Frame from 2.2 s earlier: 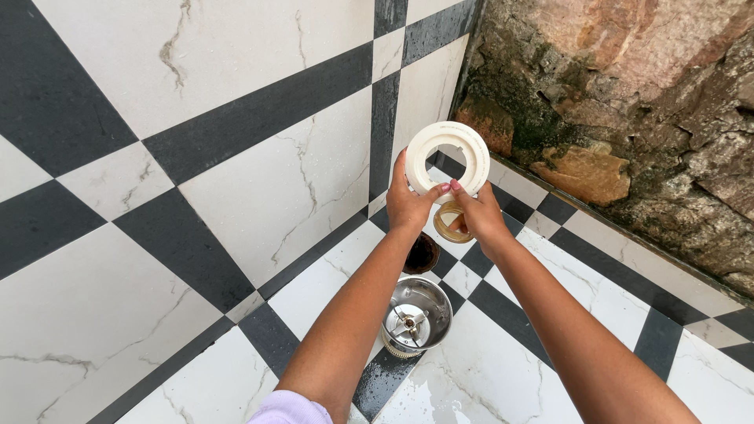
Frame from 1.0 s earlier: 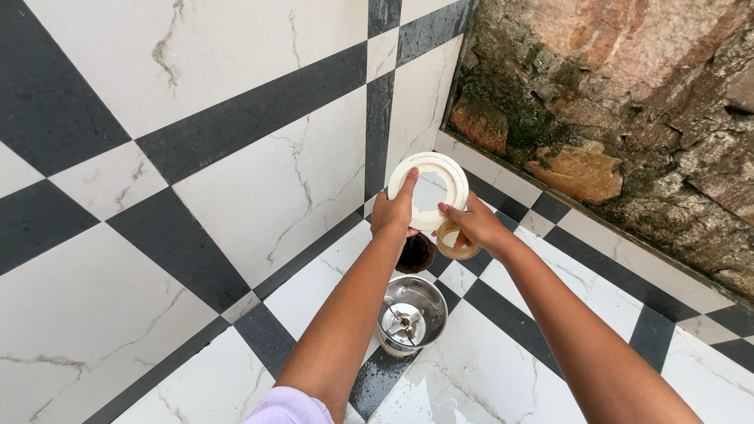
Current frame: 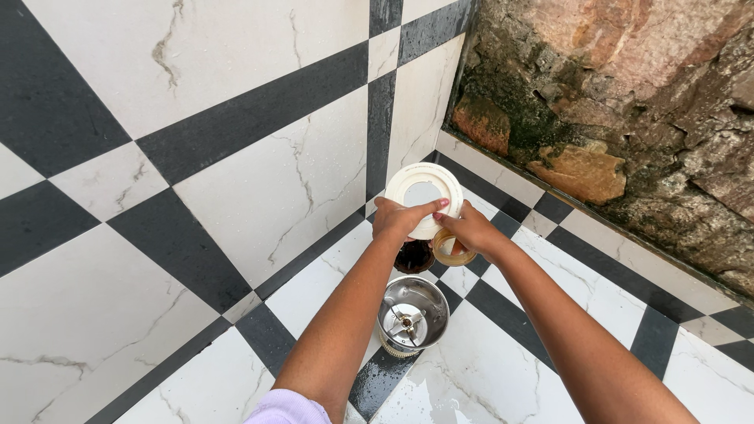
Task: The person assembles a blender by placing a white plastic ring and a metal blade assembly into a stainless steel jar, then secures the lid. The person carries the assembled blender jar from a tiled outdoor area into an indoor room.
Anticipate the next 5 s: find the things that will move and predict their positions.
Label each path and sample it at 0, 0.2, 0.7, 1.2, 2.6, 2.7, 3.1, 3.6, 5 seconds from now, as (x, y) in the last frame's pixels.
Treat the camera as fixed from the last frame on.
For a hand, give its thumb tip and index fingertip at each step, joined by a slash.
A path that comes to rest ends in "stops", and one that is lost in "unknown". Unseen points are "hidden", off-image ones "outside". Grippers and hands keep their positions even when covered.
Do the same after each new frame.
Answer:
white plastic ring lid: (424, 198) (422, 196) (427, 192) (435, 194) (413, 206) (414, 208) (416, 208) (422, 214) (428, 217)
small translucent amber cap: (454, 246) (449, 245) (458, 241) (465, 241) (435, 179) (441, 169) (440, 179) (436, 187) (434, 180)
left hand: (446, 201)/(394, 207) (444, 205)/(394, 199) (386, 177)/(404, 194) (404, 184)/(403, 179) (408, 201)/(397, 189) (409, 202)/(397, 189) (411, 202)/(400, 184) (407, 198)/(415, 173) (445, 185)/(425, 190)
right hand: (437, 215)/(450, 213) (434, 214)/(439, 213) (439, 208)/(458, 201) (454, 216)/(473, 182) (427, 180)/(434, 154) (428, 175)/(447, 147) (419, 198)/(444, 161) (434, 185)/(435, 166) (441, 196)/(433, 166)

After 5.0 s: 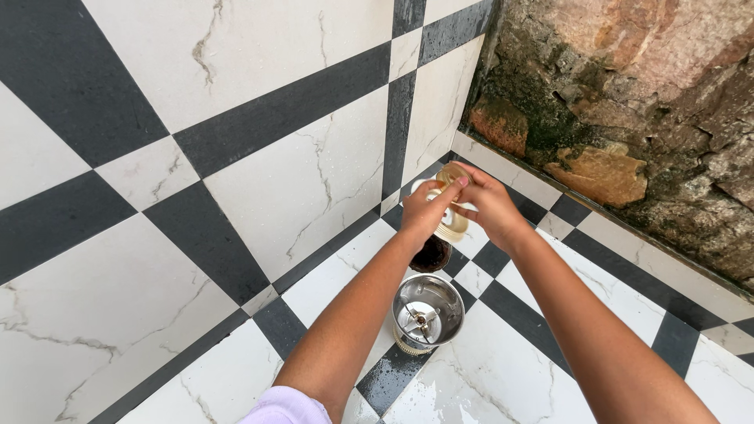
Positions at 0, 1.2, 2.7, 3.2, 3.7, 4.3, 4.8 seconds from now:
white plastic ring lid: (445, 216) (433, 194) (467, 191) (460, 181) (463, 178) stops
small translucent amber cap: (452, 179) (452, 181) (492, 202) (465, 199) hidden hidden (469, 201)
left hand: (464, 183)/(443, 189) (473, 199)/(439, 175) (460, 194)/(460, 172) (454, 193)/(451, 173) (448, 180)/(452, 177) (453, 179)/(453, 182) (451, 183)/(447, 178)
right hand: (460, 195)/(451, 165) (465, 176)/(451, 175) (487, 176)/(477, 185) (456, 185)/(453, 181) (449, 195)/(452, 187) (446, 198)/(444, 196) (446, 212)/(455, 197)

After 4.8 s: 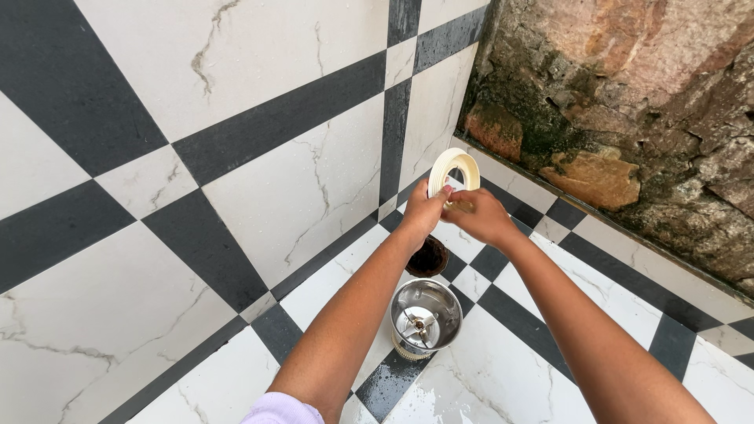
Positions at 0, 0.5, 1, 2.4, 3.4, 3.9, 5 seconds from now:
white plastic ring lid: (455, 180) (434, 193) (428, 193) (442, 190) (447, 194) (446, 193) (456, 217)
small translucent amber cap: (464, 206) (458, 182) (454, 182) (462, 181) (463, 172) (464, 171) (471, 168)
left hand: (447, 189)/(443, 184) (427, 189)/(425, 192) (418, 188)/(418, 193) (432, 187)/(431, 189) (436, 190)/(438, 191) (434, 189)/(436, 188) (436, 203)/(442, 207)
right hand: (442, 217)/(451, 202) (475, 160)/(451, 165) (474, 162)/(440, 172) (463, 161)/(455, 158) (447, 190)/(471, 153) (449, 190)/(474, 152) (478, 191)/(473, 151)

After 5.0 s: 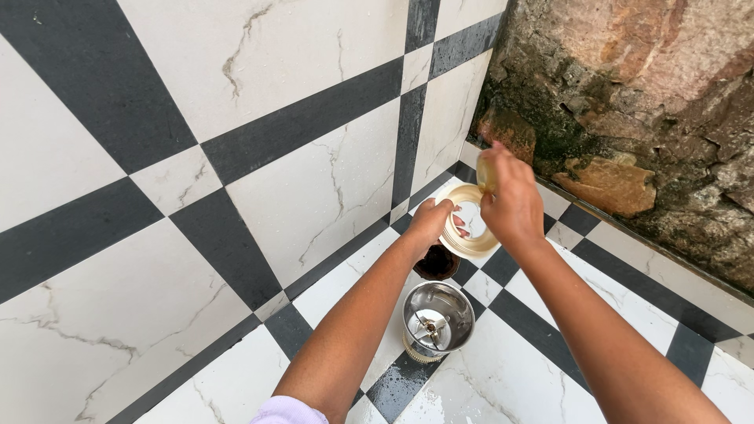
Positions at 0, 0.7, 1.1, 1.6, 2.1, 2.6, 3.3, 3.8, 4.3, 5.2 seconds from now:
white plastic ring lid: (469, 220) (446, 203) (452, 212) (455, 211) (443, 200) (438, 198) (444, 216) (439, 220) (440, 222) (456, 212)
small translucent amber cap: (485, 172) (479, 172) (462, 172) (493, 163) (489, 169) (476, 168) (485, 175) (483, 174) (476, 175) (488, 173)
left hand: (449, 207)/(455, 211) (434, 200)/(435, 197) (444, 209)/(443, 203) (443, 210)/(443, 199) (428, 204)/(428, 196) (421, 199)/(408, 197) (417, 209)/(408, 208) (427, 202)/(405, 203) (441, 195)/(440, 198) (442, 199)/(450, 196)
right hand: (491, 195)/(487, 155) (459, 192)/(488, 154) (475, 193)/(457, 156) (478, 183)/(501, 140) (468, 183)/(504, 156) (483, 192)/(477, 144) (466, 193)/(492, 155) (468, 192)/(492, 161) (464, 201)/(475, 153) (469, 194)/(495, 154)

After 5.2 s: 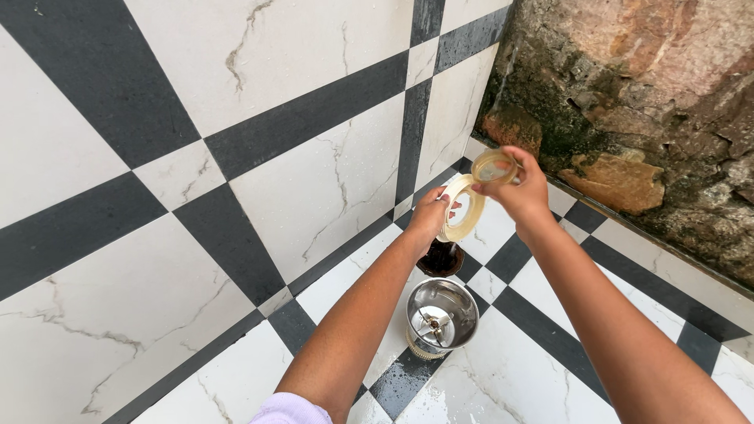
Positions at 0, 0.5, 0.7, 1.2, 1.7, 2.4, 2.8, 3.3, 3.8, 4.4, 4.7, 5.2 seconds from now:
white plastic ring lid: (461, 208) (457, 212) (456, 214) (454, 213) (443, 210) (451, 215) (462, 233) (460, 199) (459, 204) (467, 247) (460, 281) (446, 293)
small translucent amber cap: (494, 168) (487, 171) (484, 172) (489, 175) (484, 174) (493, 164) (495, 166) (493, 174) (490, 181) (483, 207) (474, 238) (466, 254)
left hand: (447, 196)/(454, 193) (459, 193)/(450, 196) (461, 198)/(458, 197) (453, 193)/(449, 194) (428, 182)/(424, 191) (415, 186)/(427, 204) (440, 198)/(447, 214) (472, 207)/(463, 195) (473, 237)/(484, 214) (464, 285)/(490, 266) (453, 320)/(478, 299) (443, 328)/(464, 302)
right hand: (474, 190)/(501, 150) (470, 194)/(494, 151) (480, 194)/(484, 147) (486, 198)/(493, 151) (471, 186)/(493, 164) (474, 183)/(502, 149) (475, 187)/(505, 150) (491, 193)/(456, 163) (496, 201)/(488, 159) (483, 240)/(483, 181) (466, 265)/(465, 220) (460, 283)/(460, 242)

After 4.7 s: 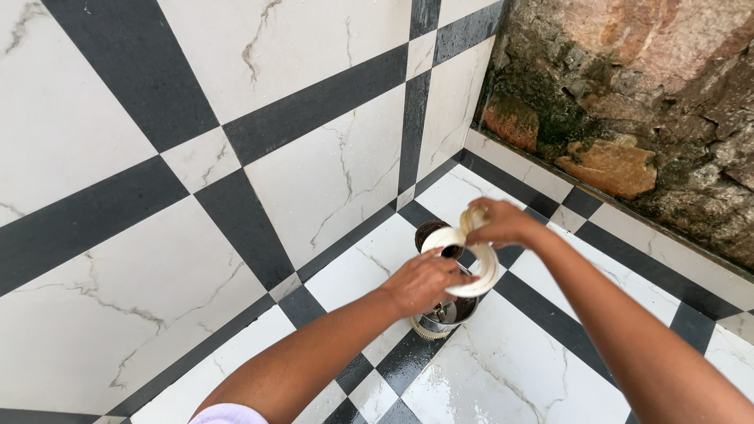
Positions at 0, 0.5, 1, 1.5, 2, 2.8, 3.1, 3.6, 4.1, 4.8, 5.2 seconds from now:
white plastic ring lid: (461, 260) (447, 273) (448, 293) (446, 290) (456, 274) (426, 222) (425, 219) (446, 248) (455, 263) (447, 281) (452, 282)
small translucent amber cap: (474, 221) (466, 238) (482, 229) (488, 227) (496, 218) (515, 198) (496, 184) (485, 206) (471, 224) (468, 242) (465, 246)
stainless steel blender jar: (444, 311) (444, 311) (444, 311) (447, 307) (444, 319) (478, 255) (477, 252) (436, 288) (445, 299) (446, 300) (445, 312)
left hand: (454, 296)/(477, 276) (445, 305)/(465, 281) (443, 333)/(469, 290) (449, 331)/(470, 284) (454, 299)/(460, 258) (436, 223)/(434, 229) (434, 220)/(431, 225) (435, 260)/(470, 233) (466, 296)/(480, 261) (463, 320)/(466, 278) (463, 321)/(456, 275)
right hand: (466, 246)/(465, 205) (461, 264)/(460, 227) (473, 252)/(482, 221) (478, 249)/(488, 218) (483, 238)/(497, 208) (497, 207)/(522, 187) (484, 210)/(499, 167) (478, 234)/(479, 191) (471, 251)/(464, 210) (473, 271)/(461, 232) (471, 279)/(458, 236)

